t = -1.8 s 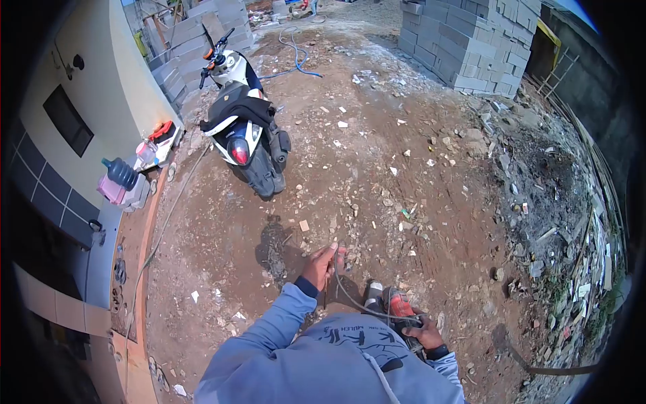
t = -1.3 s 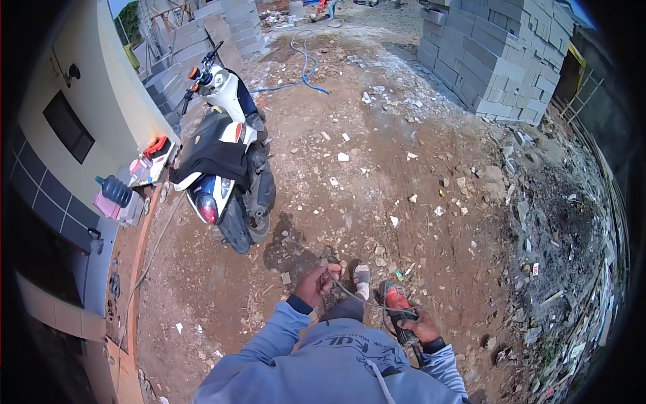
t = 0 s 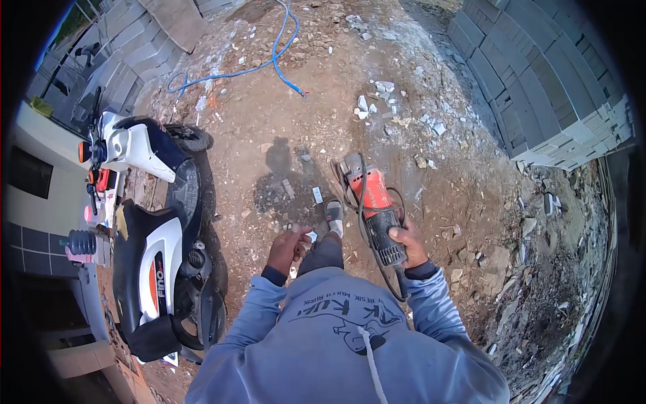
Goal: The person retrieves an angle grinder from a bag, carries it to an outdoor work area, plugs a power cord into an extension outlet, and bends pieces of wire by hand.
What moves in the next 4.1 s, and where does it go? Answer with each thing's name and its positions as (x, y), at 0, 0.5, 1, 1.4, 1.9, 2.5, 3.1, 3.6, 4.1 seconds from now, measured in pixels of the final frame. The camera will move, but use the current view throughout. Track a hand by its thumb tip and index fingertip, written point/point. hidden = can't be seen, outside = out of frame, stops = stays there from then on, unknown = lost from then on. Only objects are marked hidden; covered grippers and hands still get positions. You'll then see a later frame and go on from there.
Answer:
red and black angle grinder: (374, 202) (362, 41) outside outside outside outside outside outside outside
black power cord: (363, 207) (349, 43) outside outside outside outside outside outside outside
left hand: (295, 226)/(309, 233) (358, 40)/(369, 52) outside outside outside outside outside outside outside
right hand: (395, 231)/(384, 208) (366, 57)/(368, 52) outside/(376, 1) outside outside outside outside outside outside

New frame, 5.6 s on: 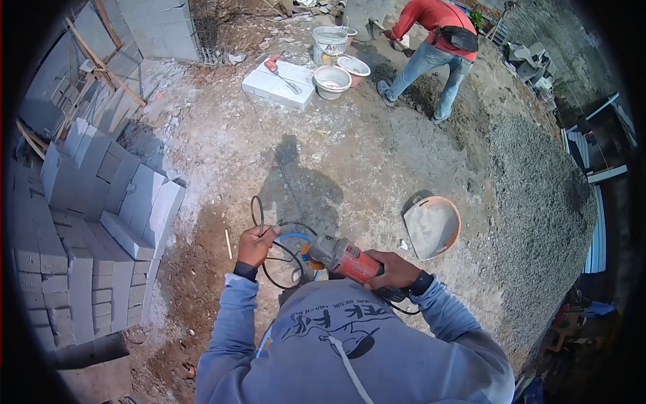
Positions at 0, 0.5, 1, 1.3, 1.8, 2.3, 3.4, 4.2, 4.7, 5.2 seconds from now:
red and black angle grinder: (355, 265) (333, 104) (307, 41) (279, 41) (257, 31) (245, 30) (212, 59) (212, 86) stops
black power cord: (278, 242) (270, 139) (237, 95) (214, 69) (213, 34) (206, 25) (191, 56) (194, 63) (192, 78) (193, 77)
bent metal wire: (278, 260) (244, 173) (207, 126) (186, 88) (190, 45) (189, 32) (185, 59) (190, 66) (184, 78) (188, 76)
left hand: (277, 229)/(277, 240) (228, 139)/(233, 149) (196, 106)/(201, 114) (182, 71)/(184, 77) (187, 38)/(187, 43) (186, 28)/(186, 31) (179, 58)/(180, 62) (187, 62)/(188, 65) (181, 75)/(180, 79) (185, 73)/(183, 77)
right hand: (369, 288)/(361, 259) (342, 100)/(331, 97) (307, 37)/(300, 46) (277, 35)/(271, 43) (256, 24)/(251, 30) (243, 23)/(240, 28) (210, 53)/(209, 57) (225, 75)/(230, 75) (233, 58)/(240, 55) (235, 59)/(242, 57)

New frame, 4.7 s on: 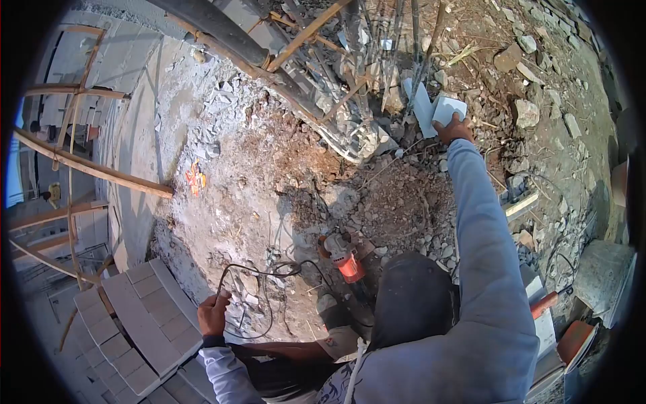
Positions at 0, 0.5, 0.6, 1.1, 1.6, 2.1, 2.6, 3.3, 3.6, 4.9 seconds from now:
black power cord: (273, 272) (277, 265) (281, 264) (277, 265) (264, 284) (242, 299) (238, 274) (291, 274) (287, 271) (282, 278)
bent metal wire: (242, 318) (255, 304) (259, 303) (254, 295) (262, 288) (250, 289) (241, 268) (200, 266) (206, 282) (253, 243)
white lightweight block piece: (449, 111) (449, 126) (432, 148) (370, 225) (375, 220) stops
left hand: (225, 293)/(227, 297) (236, 283)/(237, 289) (240, 277)/(238, 284) (244, 264)/(238, 267) (226, 264)/(242, 269) (185, 259)/(203, 251) (166, 261)/(179, 240) (136, 283)/(144, 268) (147, 275)/(158, 256) (193, 258)/(200, 255)
right hand: (435, 124)/(458, 115) (442, 135)/(463, 127) (436, 174)/(448, 151) (393, 242)/(377, 227) (341, 265)/(337, 254) (289, 318)/(283, 291) (263, 316)/(268, 296) (465, 222)/(478, 220) (419, 253)/(426, 264) (418, 258)/(426, 241)

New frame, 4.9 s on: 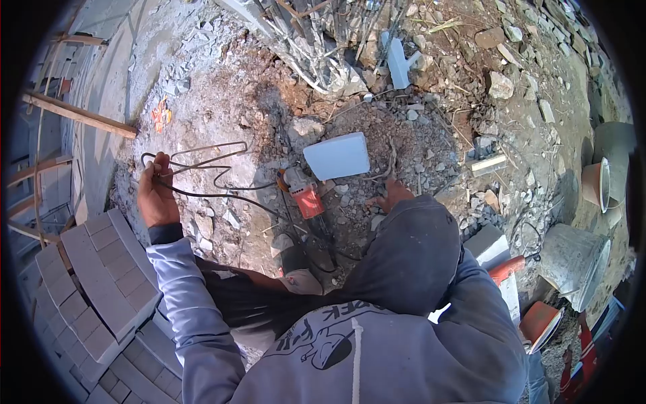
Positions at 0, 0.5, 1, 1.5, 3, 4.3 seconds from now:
black power cord: (237, 198) (281, 189) (274, 202) (399, 174) (398, 184) (393, 183)
bent metal wire: (212, 155) (245, 150) (253, 165) (261, 177) (246, 144) (254, 160)
white extension outlet: (489, 165) (489, 165) (489, 165) (480, 165) (469, 164) (477, 165)
left hand: (147, 167)/(156, 165) (230, 134)/(237, 135) (213, 161)/(206, 166) (239, 165)/(238, 166) (256, 160)/(259, 168) (314, 206)/(297, 213)
right hand: (381, 199)/(389, 184) (384, 191)/(391, 183) (470, 182)/(479, 184) (489, 156)/(491, 175) (490, 163)/(492, 165) (486, 162)/(493, 166)

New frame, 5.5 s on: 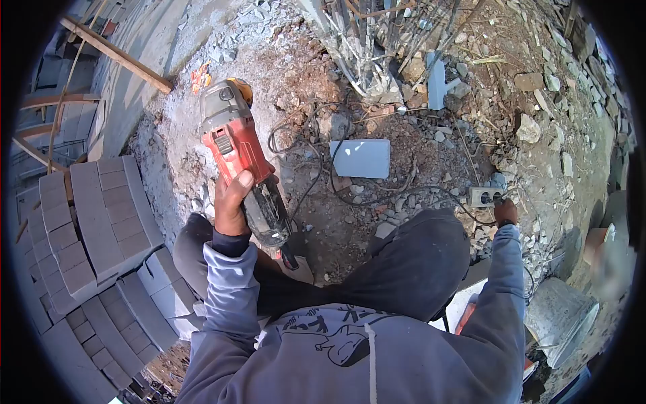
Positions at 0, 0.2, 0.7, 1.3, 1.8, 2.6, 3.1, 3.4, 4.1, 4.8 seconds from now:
red and black angle grinder: (245, 162) (269, 158) (335, 180) (416, 180) (442, 209) (437, 211) (444, 196) (445, 197) (467, 206) (460, 204)
black power cord: (414, 188) (417, 189) (393, 200) (317, 155) (317, 155) (330, 159) (292, 170) (290, 162) (292, 174) (278, 202)
bent metal wire: (288, 136) (288, 136) (288, 136) (288, 136) (280, 136) (281, 142) (287, 141) (259, 189) (236, 170) (233, 196)
left hand: (241, 176)/(255, 164) (274, 172)/(276, 156) (351, 201)/(339, 182) (367, 169)/(356, 151) (312, 144)/(303, 131) (323, 145)/(316, 142) (280, 138)/(281, 145) (245, 181)/(241, 186) (242, 151)/(243, 149) (225, 188)/(224, 188)
right hand: (497, 201)/(503, 203) (503, 199)/(505, 197) (427, 198)/(426, 195) (415, 179)/(409, 176) (436, 210)/(437, 205) (430, 214)/(433, 205) (438, 200)/(440, 195) (444, 195)/(444, 189) (465, 206)/(464, 199) unknown

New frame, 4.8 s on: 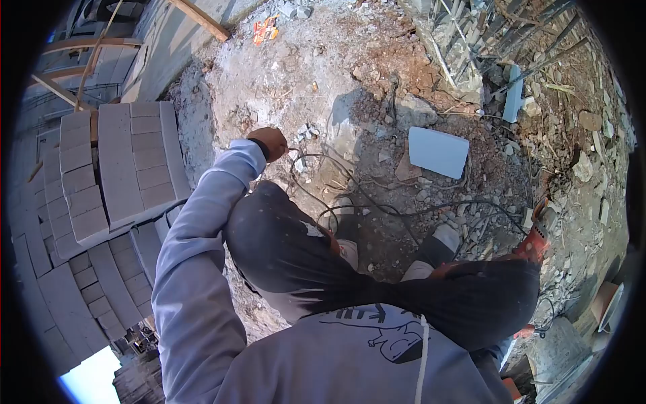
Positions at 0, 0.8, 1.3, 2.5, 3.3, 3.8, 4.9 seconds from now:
red and black angle grinder: (524, 225) (516, 220) (509, 222) (506, 220) (503, 221) (502, 222) (511, 226)
black power cord: (348, 180) (363, 194) stops
bent metal wire: (295, 162) (320, 204) hidden (269, 186) hidden hidden (423, 97)
left hand: (286, 152)/(283, 151) (315, 206)/(310, 209) (307, 199)/(309, 198) (304, 203)/(306, 205) (293, 199)/(296, 200) (309, 206)/(309, 207) (410, 106)/(406, 103)

